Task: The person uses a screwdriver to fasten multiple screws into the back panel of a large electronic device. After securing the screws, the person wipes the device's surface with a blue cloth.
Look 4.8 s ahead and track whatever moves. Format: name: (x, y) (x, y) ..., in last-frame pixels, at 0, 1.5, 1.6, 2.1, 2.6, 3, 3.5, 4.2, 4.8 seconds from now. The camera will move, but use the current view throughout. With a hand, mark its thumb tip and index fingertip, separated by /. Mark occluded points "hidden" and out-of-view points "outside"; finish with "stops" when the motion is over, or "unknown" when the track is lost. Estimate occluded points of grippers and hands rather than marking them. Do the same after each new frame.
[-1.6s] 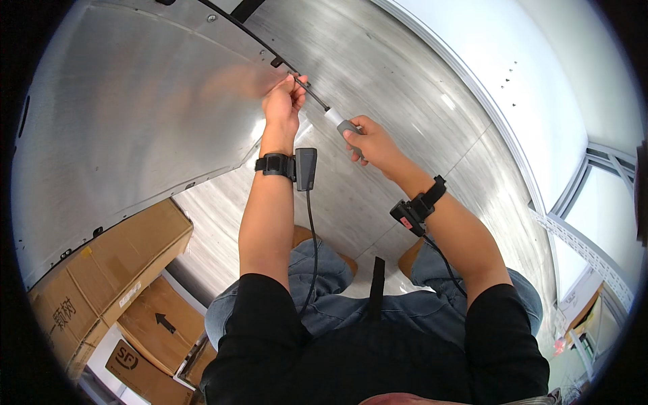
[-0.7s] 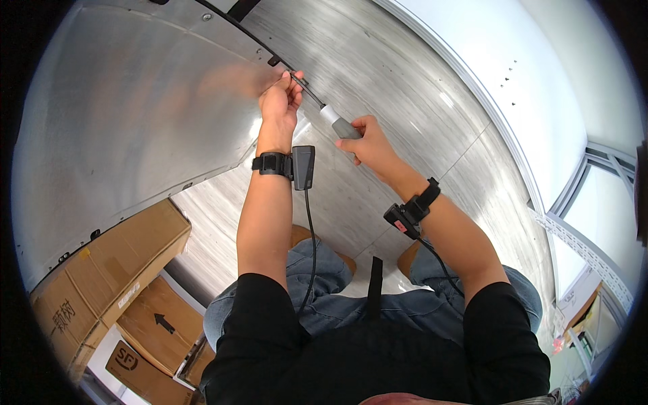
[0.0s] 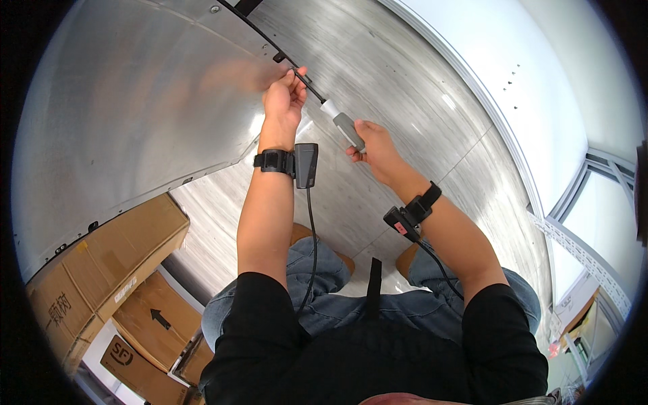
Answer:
gray and white screwdriver: (331, 109) (356, 116) (373, 114) (503, 151) (517, 159) (494, 142) (404, 105) (340, 123) (327, 120)
small screw: (515, 107) (515, 107) (515, 107) (515, 107) (501, 94) (487, 83) (355, 56) (298, 91) (295, 84)
left hand: (289, 72)/(294, 71) (316, 72)/(326, 68) (338, 67)/(346, 65) (504, 98)/(502, 93) (505, 100)/(504, 95) (481, 78)/(481, 81) (350, 54)/(356, 55) (294, 89)/(300, 88) (290, 83)/(295, 81)
right hand: (352, 121)/(349, 129) (379, 127)/(371, 139) (393, 128)/(384, 138) (501, 168)/(497, 165) (514, 176)/(510, 173) (495, 161)/(491, 157) (417, 123)/(416, 117) (352, 137)/(356, 127) (335, 135)/(339, 128)

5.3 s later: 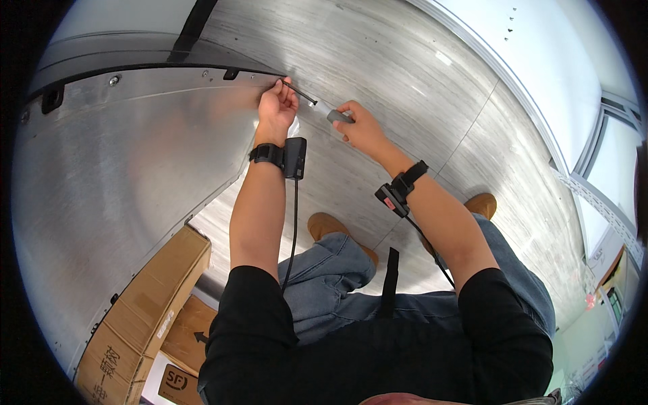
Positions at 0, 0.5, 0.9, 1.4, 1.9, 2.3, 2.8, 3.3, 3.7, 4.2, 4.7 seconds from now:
gray and white screwdriver: (323, 109) (323, 110) (323, 111) (324, 109) (323, 109) (323, 106) (322, 108) (320, 107) (318, 108) (335, 106) (458, 73)
left hand: (278, 81)/(283, 79) (277, 82)/(286, 79) (279, 84)/(287, 80) (280, 84)/(287, 79) (279, 85)/(288, 79) (281, 85)/(284, 81) (280, 84)/(286, 80) (277, 85)/(286, 80) (277, 84)/(286, 79) (292, 78)/(300, 76) (430, 12)/(429, 15)
right hand: (334, 124)/(339, 114) (332, 129)/(340, 115) (336, 124)/(342, 116) (345, 113)/(346, 117) (344, 116)/(344, 119) (346, 113)/(350, 115) (348, 112)/(350, 115) (347, 112)/(348, 118) (346, 114)/(345, 121) (360, 117)/(359, 123) (467, 102)/(466, 95)

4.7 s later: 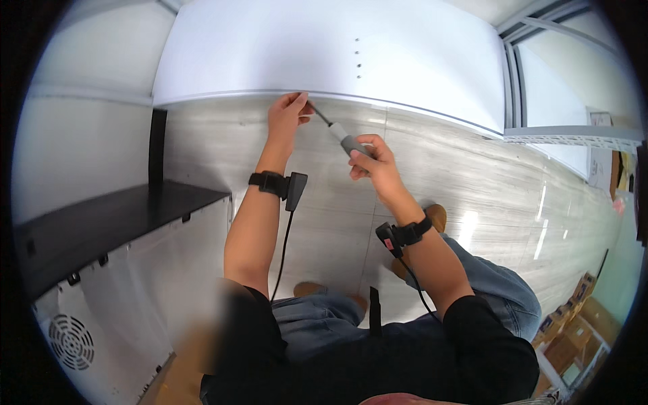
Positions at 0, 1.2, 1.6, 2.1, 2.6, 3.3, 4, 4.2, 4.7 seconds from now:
gray and white screwdriver: (338, 133) (340, 159) (295, 200) (239, 290) (233, 338) (214, 348) stops
small screw: (356, 39) (284, 117) (216, 186) (183, 321) (188, 350) (169, 343) stops
left hand: (302, 94)/(306, 95) (275, 112)/(281, 115) (222, 164)/(230, 163) (181, 293)/(190, 289) (189, 332)/(195, 328) (173, 325)/(172, 317) stops
right hand: (353, 151)/(355, 144) (360, 186)/(360, 170) (325, 213)/(321, 193) (265, 289)/(252, 278) (254, 342)/(243, 331) (233, 360)/(227, 344) stops

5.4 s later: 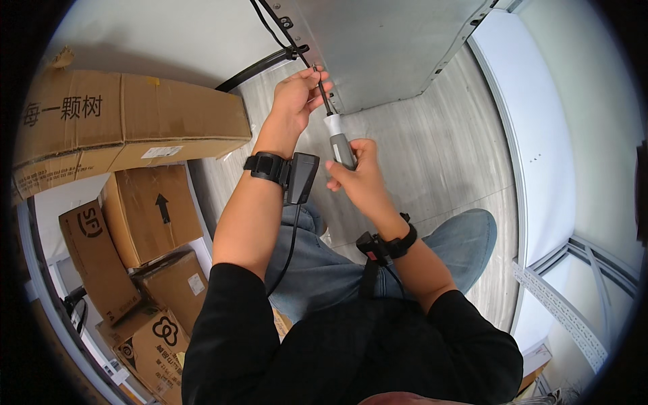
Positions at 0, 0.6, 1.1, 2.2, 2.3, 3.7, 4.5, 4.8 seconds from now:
gray and white screwdriver: (334, 126) (332, 126) (332, 124) (339, 122) (337, 122) (494, 179) (528, 202) (529, 196)
left hand: (314, 74)/(320, 69) (316, 77)/(321, 69) (316, 77)/(320, 69) (316, 72)/(322, 69) (314, 71)/(325, 68) (497, 129)/(497, 134) (532, 151)/(532, 147) (533, 151)/(531, 150)
right hand: (330, 159)/(348, 146) (333, 157)/(333, 154) (339, 155)/(338, 150) (346, 147)/(343, 144) (349, 145)/(343, 146) (492, 197)/(488, 191) (525, 211)/(522, 210) (526, 206)/(524, 205)

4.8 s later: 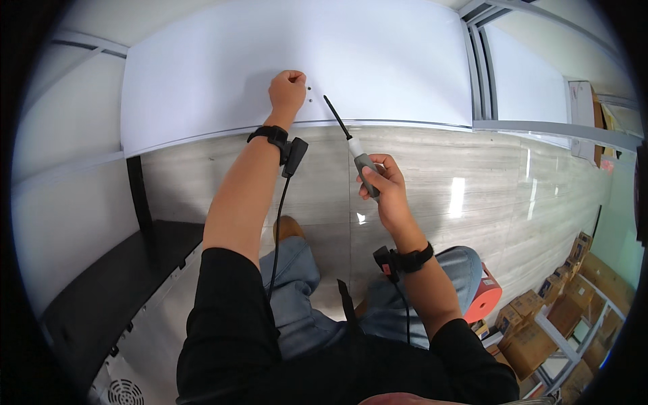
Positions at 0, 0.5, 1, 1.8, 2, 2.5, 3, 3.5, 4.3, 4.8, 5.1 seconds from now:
gray and white screwdriver: (355, 148) (319, 218) (272, 322) (250, 330) (247, 329) (240, 333) (238, 332) (236, 330) (236, 327) stops
small screw: (301, 79) (243, 193) (219, 331) (220, 337) (211, 335) (203, 334) (200, 330) stops
left hand: (304, 78)/(302, 78) (239, 173)/(242, 170) (213, 310)/(215, 308) (219, 327)/(219, 322) (211, 324)/(210, 317) (201, 323)/(201, 315) (200, 319)/(200, 314) (199, 318)/(199, 314) (200, 316)/(198, 309) stops
right hand: (365, 168)/(365, 162) (344, 235)/(333, 214) (291, 325)/(278, 313) (263, 333)/(255, 324) (262, 335)/(253, 323) (254, 341)/(248, 330) (251, 339)/(246, 329) (250, 337)/(245, 328) (248, 334)/(248, 324) (245, 330)/(250, 324) (246, 328)/(251, 323)

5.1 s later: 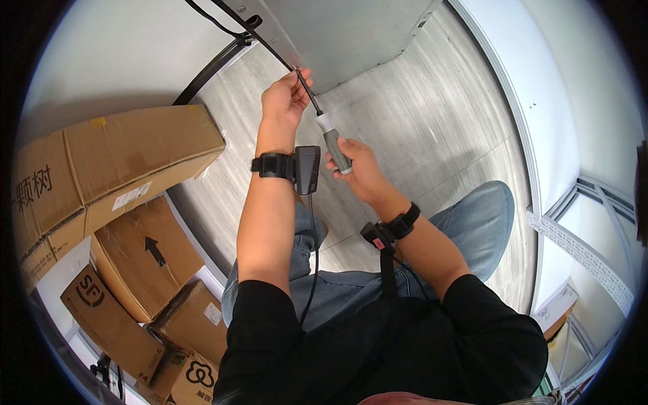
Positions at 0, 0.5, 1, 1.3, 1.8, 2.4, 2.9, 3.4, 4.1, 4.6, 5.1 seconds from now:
gray and white screwdriver: (325, 124) (327, 121) (328, 119) (328, 118) (326, 118) (327, 115) (333, 119) (425, 132) (529, 151) (527, 153) (529, 141)
left hand: (292, 74)/(301, 70) (294, 72)/(302, 68) (293, 72)/(302, 67) (294, 72)/(302, 68) (294, 70)/(302, 67) (295, 70)/(302, 67) (296, 69)/(303, 68) (391, 76)/(396, 78) (525, 104)/(523, 100) (521, 100)/(520, 98) (521, 91)/(523, 96)
right hand: (336, 138)/(333, 145) (337, 138)/(335, 144) (340, 136)/(334, 147) (343, 132)/(336, 147) (348, 133)/(336, 149) (346, 135)/(337, 146) (348, 142)/(346, 150) (438, 154)/(430, 151) (529, 161)/(524, 160) (527, 163)/(522, 161) (529, 157)/(525, 152)

